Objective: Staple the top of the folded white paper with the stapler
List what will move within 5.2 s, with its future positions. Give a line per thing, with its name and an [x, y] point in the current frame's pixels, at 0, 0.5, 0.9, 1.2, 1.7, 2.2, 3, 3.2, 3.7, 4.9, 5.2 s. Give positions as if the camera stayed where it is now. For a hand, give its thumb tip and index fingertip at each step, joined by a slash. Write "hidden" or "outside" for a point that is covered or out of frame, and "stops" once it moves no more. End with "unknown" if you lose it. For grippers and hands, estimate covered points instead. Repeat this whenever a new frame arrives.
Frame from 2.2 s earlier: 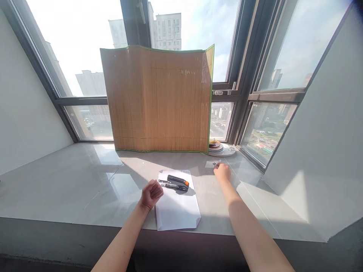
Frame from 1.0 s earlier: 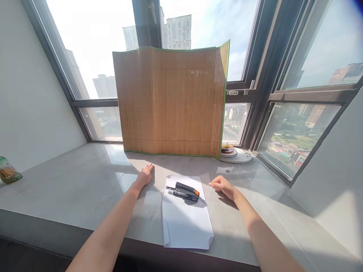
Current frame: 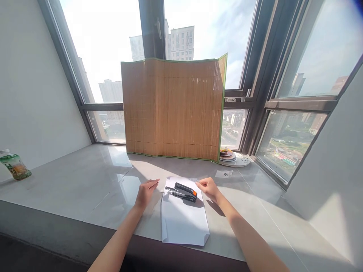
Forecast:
black stapler with orange button: [184, 192] [184, 192] [184, 192] [184, 190] [187, 187] [183, 193] [210, 174] [207, 174] [200, 176] [194, 179] [194, 179]
folded white paper: [184, 213] [184, 213] [184, 213] [184, 213] [184, 213] [184, 213] [187, 213] [187, 215] [188, 221] stops
left hand: [157, 184]/[160, 180] [172, 186]/[174, 182] [174, 191]/[174, 190] [173, 191]/[174, 189] [172, 190]/[172, 189] [177, 195]/[174, 188] [183, 178]/[183, 178] [183, 178]/[184, 180] [186, 181]/[187, 183] stops
right hand: [194, 183]/[207, 187] [193, 184]/[205, 187] [184, 194]/[187, 190] [185, 195]/[185, 190] [188, 187]/[188, 186] [183, 196]/[180, 191] [212, 174]/[210, 169] [209, 175]/[206, 170] [202, 178]/[198, 174] [198, 179]/[191, 175] [197, 179]/[191, 176]

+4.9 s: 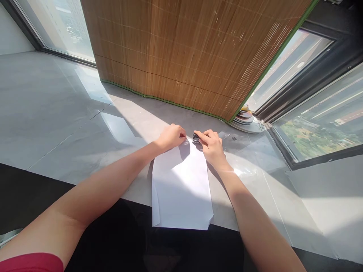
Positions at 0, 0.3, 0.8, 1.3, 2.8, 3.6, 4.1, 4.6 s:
black stapler with orange button: [197, 138] [197, 138] [196, 139] [206, 135] [212, 135] [201, 135] [180, 147] [217, 150]
folded white paper: [181, 185] [182, 185] [182, 185] [179, 181] [177, 181] [179, 181] [178, 182] [217, 181]
left hand: [182, 137]/[186, 141] [183, 138]/[185, 141] [183, 137]/[186, 141] [183, 138]/[185, 142] [189, 141]/[191, 144] [180, 126]/[183, 127] [167, 120]/[169, 124] [167, 122]/[169, 125]
right hand: [202, 140]/[193, 133] [201, 140]/[193, 133] [201, 142]/[191, 136] [212, 140]/[206, 128] [215, 140]/[213, 131] [202, 140]/[200, 130] [183, 151]/[178, 142] [217, 156]/[216, 151]

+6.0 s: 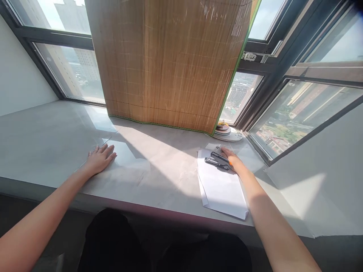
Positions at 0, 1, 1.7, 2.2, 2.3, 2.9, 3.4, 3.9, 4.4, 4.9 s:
black stapler with orange button: [218, 161] [146, 152] [139, 150] [139, 150] [139, 150] [139, 150] [139, 150] [139, 150] [139, 150] [162, 155]
folded white paper: [221, 184] [145, 178] [130, 175] [130, 175] [130, 175] [130, 175] [130, 175] [130, 175] [131, 173] [161, 177]
left hand: [115, 152]/[113, 145] [113, 153]/[113, 148] [113, 153]/[112, 148] [113, 152]/[112, 148] [113, 152]/[112, 148] [112, 153]/[112, 148] [113, 152]/[112, 147] [115, 153]/[116, 154] [123, 162]/[127, 152] [147, 168]/[151, 158]
right hand: [220, 152]/[218, 148] [159, 146]/[156, 136] [155, 144]/[157, 137] [222, 157]/[224, 159] [232, 158]/[233, 159] [229, 158]/[238, 167] stops

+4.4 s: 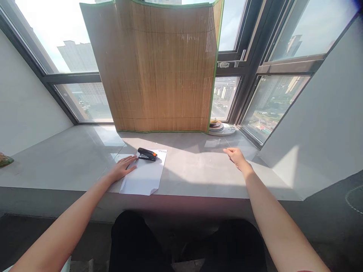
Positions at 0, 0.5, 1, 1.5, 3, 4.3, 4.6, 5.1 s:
black stapler with orange button: [147, 155] [167, 156] [178, 156] [181, 156] [179, 157] [185, 150] [178, 154] [179, 152]
folded white paper: [143, 173] [169, 174] [180, 175] stops
left hand: [135, 166]/[138, 158] [156, 168]/[158, 159] [165, 166]/[168, 161] [165, 166]/[168, 161] [165, 166]/[167, 161] [160, 156]/[162, 156] [158, 152]/[164, 151] [159, 155]/[158, 151]
right hand: [222, 149]/[233, 154] [222, 149]/[232, 154] [195, 151]/[199, 156] [185, 160]/[183, 154] [189, 155]/[192, 162] [185, 153]/[185, 150] [184, 158]/[178, 158] [183, 156]/[181, 154]

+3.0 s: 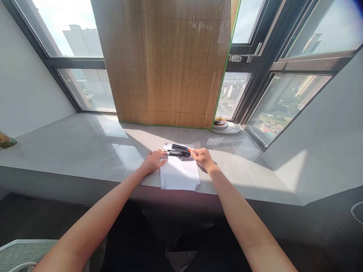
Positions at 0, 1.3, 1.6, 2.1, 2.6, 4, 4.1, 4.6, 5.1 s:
black stapler with orange button: [180, 151] [187, 145] [180, 149] [181, 147] [182, 149] stops
left hand: [165, 159]/[168, 154] [162, 149]/[163, 149] [159, 144]/[166, 144] [160, 147]/[160, 144] [176, 154]/[177, 155] [176, 154]/[170, 162] [171, 150]/[170, 158] [157, 139]/[161, 135] [157, 137]/[161, 138]
right hand: [191, 150]/[193, 158] [187, 148]/[187, 145] [185, 153]/[180, 152] [185, 150]/[183, 148] [183, 153]/[182, 148] [212, 139]/[212, 140] [215, 138]/[215, 138] [200, 138]/[199, 139] [187, 140]/[182, 141]

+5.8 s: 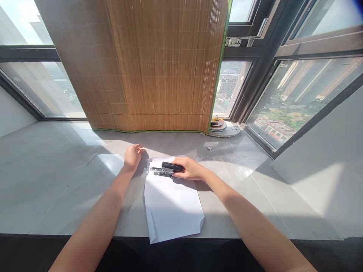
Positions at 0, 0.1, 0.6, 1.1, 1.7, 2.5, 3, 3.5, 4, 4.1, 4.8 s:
black stapler with orange button: [171, 169] [171, 169] [175, 161] [175, 161] [175, 161] [176, 162] [174, 163] [193, 149] [189, 151] [187, 152] [185, 155]
left hand: [142, 149]/[143, 151] [143, 147]/[145, 149] [160, 150]/[156, 150] [165, 160]/[167, 157] [164, 160]/[167, 157] [162, 162]/[162, 158] [168, 162]/[166, 155] [162, 158]/[162, 159] [162, 157]/[164, 158] [163, 157]/[165, 159] [166, 161]/[175, 160]
right hand: [174, 175]/[172, 171] [175, 175]/[173, 172] [176, 166]/[176, 163] [176, 166]/[177, 164] [176, 166]/[177, 164] [177, 166]/[174, 163] [174, 166]/[173, 162] [194, 150]/[192, 146] [189, 154]/[186, 149] [188, 156]/[184, 150] [185, 157]/[181, 152]

